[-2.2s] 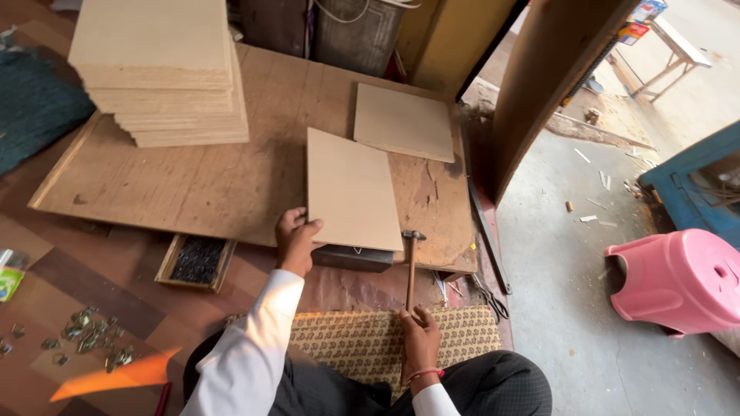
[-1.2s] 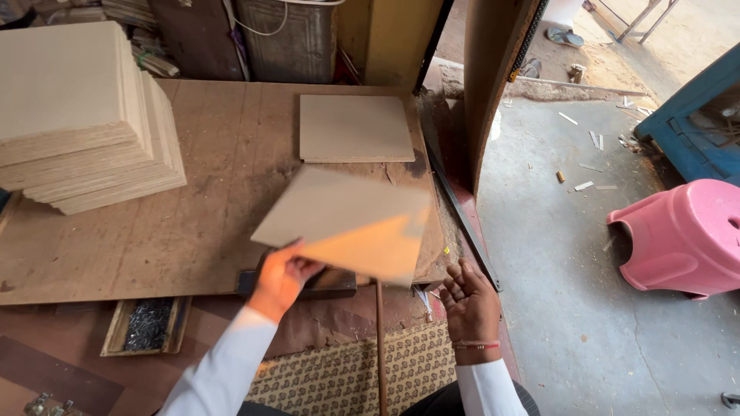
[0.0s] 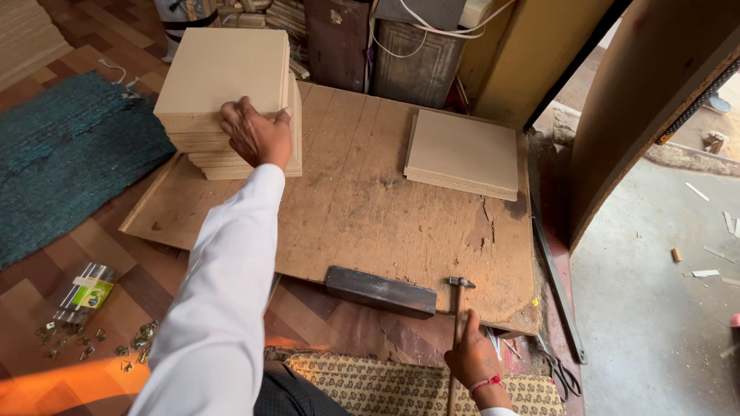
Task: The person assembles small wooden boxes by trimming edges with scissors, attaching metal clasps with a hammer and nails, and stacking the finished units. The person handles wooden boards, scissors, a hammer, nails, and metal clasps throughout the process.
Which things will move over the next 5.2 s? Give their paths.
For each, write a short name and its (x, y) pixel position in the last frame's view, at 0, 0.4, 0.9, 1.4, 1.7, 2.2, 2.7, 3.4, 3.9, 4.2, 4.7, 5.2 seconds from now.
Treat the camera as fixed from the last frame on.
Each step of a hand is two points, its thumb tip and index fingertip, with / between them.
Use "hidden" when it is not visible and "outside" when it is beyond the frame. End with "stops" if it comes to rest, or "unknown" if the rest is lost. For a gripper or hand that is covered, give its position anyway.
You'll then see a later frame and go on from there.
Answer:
plain tan wooden board: (225, 70) (206, 74) (260, 129) (356, 193) (392, 248) (399, 252) (397, 245) (396, 237) (395, 235) (393, 235) (391, 238) (368, 223)
wooden-handled hammer: (456, 337) (476, 327) stops
left hand: (289, 117)/(247, 102) (239, 120)/(207, 119) (269, 185)/(265, 174) (299, 235)/(300, 222) (315, 244)/(335, 245) (324, 256)/(356, 251) (362, 290)/(340, 255) (343, 291)/(342, 276) (346, 294)/(338, 273) (352, 293)/(333, 263) (339, 278)/(326, 267) (320, 268)/(306, 265)
right hand: (450, 351)/(474, 309) (471, 323)/(490, 306) (459, 308)/(476, 294) (470, 297)/(474, 288) (479, 304)/(469, 289) (453, 331)/(443, 315) (422, 323)/(433, 299) (422, 311)/(430, 296) (419, 311)/(426, 295) (418, 311)/(426, 293) (415, 318)/(420, 300) (468, 316)/(477, 299)

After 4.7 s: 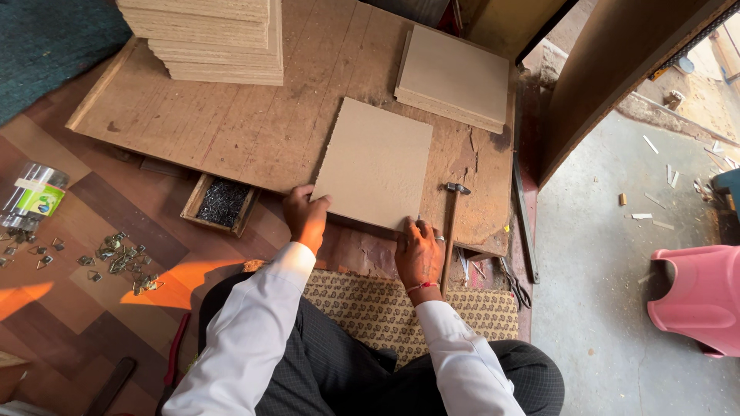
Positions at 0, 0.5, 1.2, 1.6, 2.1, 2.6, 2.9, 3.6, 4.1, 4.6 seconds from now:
plain tan wooden board: (375, 163) (366, 147) (430, 168) (432, 151) (400, 120) (377, 114) (381, 117) (383, 117) (389, 121) (394, 125)
large metal scissors: (513, 282) (513, 282) (506, 278) (542, 282) (468, 221) (451, 216) (443, 217) (438, 208) (439, 197) (435, 184)
left hand: (328, 196)/(314, 185) (314, 181)/(301, 177) (411, 165)/(448, 147) (411, 92)/(417, 86) (396, 82)/(396, 49) (367, 86)/(367, 42) (374, 88)/(377, 35) (380, 94)/outside (388, 100)/(381, 3) (391, 106)/(387, 11)
right hand: (402, 235)/(408, 220) (454, 233)/(463, 219) (505, 292)/(516, 276) (523, 292)/(531, 283) (448, 256)/(478, 230) (433, 252)/(458, 222) (429, 246)/(452, 223) (423, 240)/(452, 213) (419, 233)/(451, 200) (411, 224)/(445, 196)

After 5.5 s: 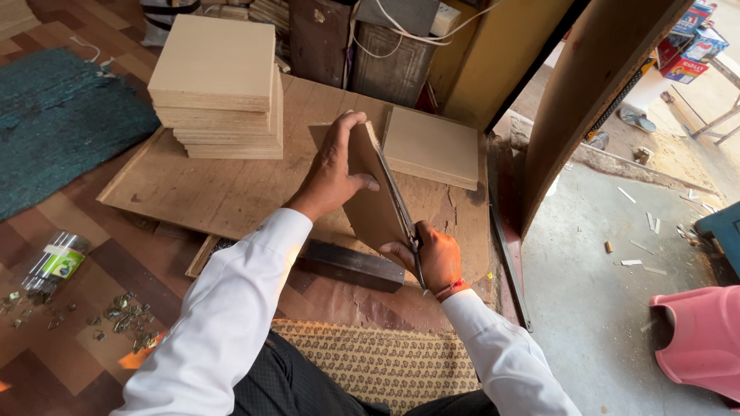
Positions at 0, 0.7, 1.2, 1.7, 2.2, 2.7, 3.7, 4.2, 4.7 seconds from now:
plain tan wooden board: (368, 196) (380, 211) (388, 205) (369, 185) (367, 205) (373, 208) (380, 212) (387, 214) (393, 231)
large metal scissors: (405, 220) (411, 190) (450, 161) (449, 210) (440, 272) (438, 275) (409, 241) (415, 229) (431, 218)
left hand: (378, 185)/(363, 117) (395, 200)/(385, 133) (387, 188)/(342, 132) (367, 167)/(341, 101) (368, 192)/(344, 126) (373, 196)/(355, 131) (376, 204)/(367, 142) (384, 199)/(380, 152) (399, 218)/(394, 160)
right hand: (379, 248)/(415, 238) (384, 233)/(424, 207) (406, 200)/(424, 178) (408, 237)/(419, 217) (423, 302)/(453, 270) (435, 298)/(453, 293) (398, 287)/(435, 248) (400, 280)/(440, 236) (401, 269)/(447, 228)

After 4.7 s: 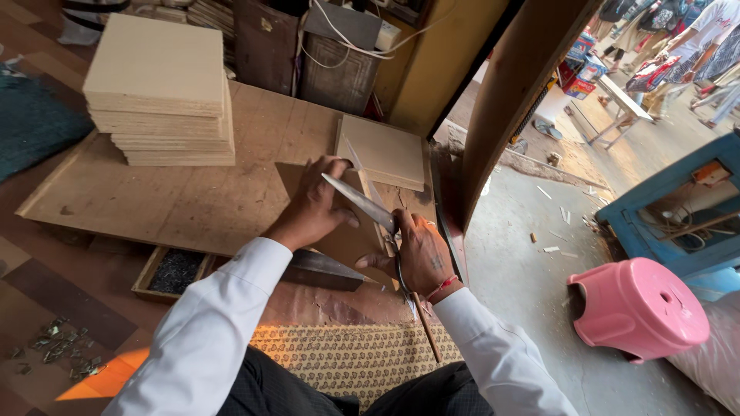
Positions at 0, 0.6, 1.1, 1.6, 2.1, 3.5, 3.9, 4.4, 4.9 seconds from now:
plain tan wooden board: (350, 231) (364, 234) (342, 205) (332, 216) (345, 219) (301, 219) (308, 235) (320, 227) (322, 228)
large metal scissors: (384, 218) (437, 206) (441, 240) (384, 267) (398, 279) (451, 326) stops
left hand: (355, 219)/(349, 166) (355, 226)/(330, 172) (320, 178)/(291, 133) (323, 197)/(299, 135) (329, 196)/(315, 142) (266, 230)/(264, 228) (253, 265)/(252, 262) (282, 278)/(264, 246) (302, 273)/(299, 262)
right hand: (360, 265)/(399, 226) (391, 241)/(403, 218) (397, 266)/(408, 250) (378, 293)/(397, 269) (401, 283)/(417, 281) (375, 284)/(386, 255) (356, 289)/(354, 278) (358, 288)/(358, 276) (365, 276)/(369, 263)

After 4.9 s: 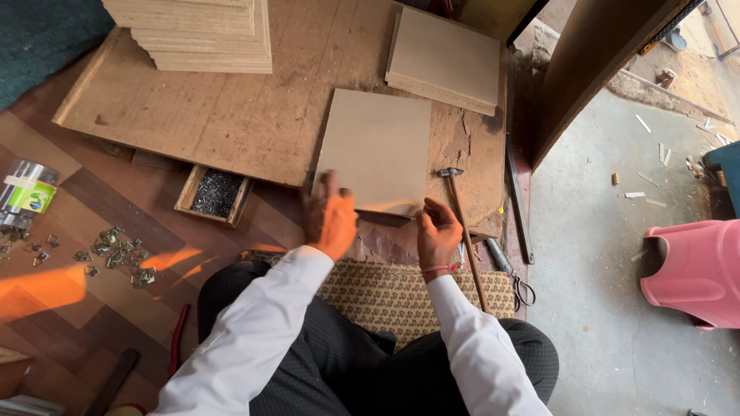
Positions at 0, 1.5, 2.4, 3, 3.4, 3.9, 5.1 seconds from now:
small metal clasp: hidden hidden hidden hidden hidden (332, 211) (365, 206)
left hand: (351, 201)/(348, 189) (350, 190)/(359, 186) (318, 188)/(322, 183) (149, 256)/(144, 247) (150, 268)/(150, 264) (330, 209)/(330, 207) (364, 197)/(363, 197)
right hand: (419, 209)/(425, 196) (403, 214)/(413, 197) (405, 214)/(405, 207) (391, 219)/(396, 208) (363, 242)/(365, 230) (358, 229)/(353, 227) (371, 210)/(364, 213)

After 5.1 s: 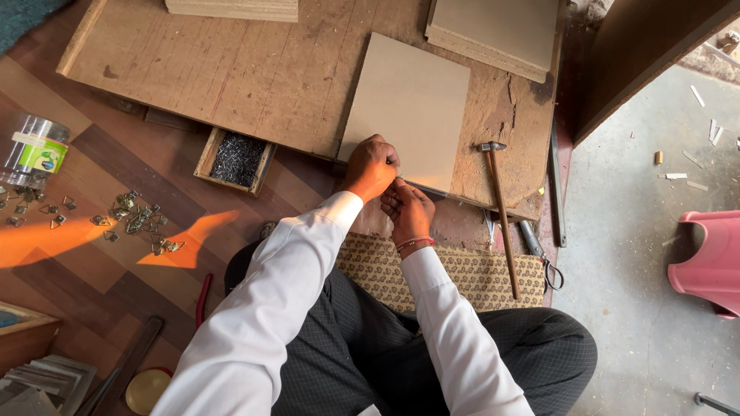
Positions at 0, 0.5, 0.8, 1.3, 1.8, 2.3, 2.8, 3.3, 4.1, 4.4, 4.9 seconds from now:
left hand: (395, 166)/(394, 166) (394, 167)/(393, 168) (392, 165)/(392, 167) (268, 134)/(264, 135) (239, 173)/(243, 169) (240, 162)/(237, 154) (239, 173)/(246, 167) (241, 178)/(246, 171) (236, 155)/(233, 155) (242, 177)/(245, 167) (238, 164)/(240, 165)

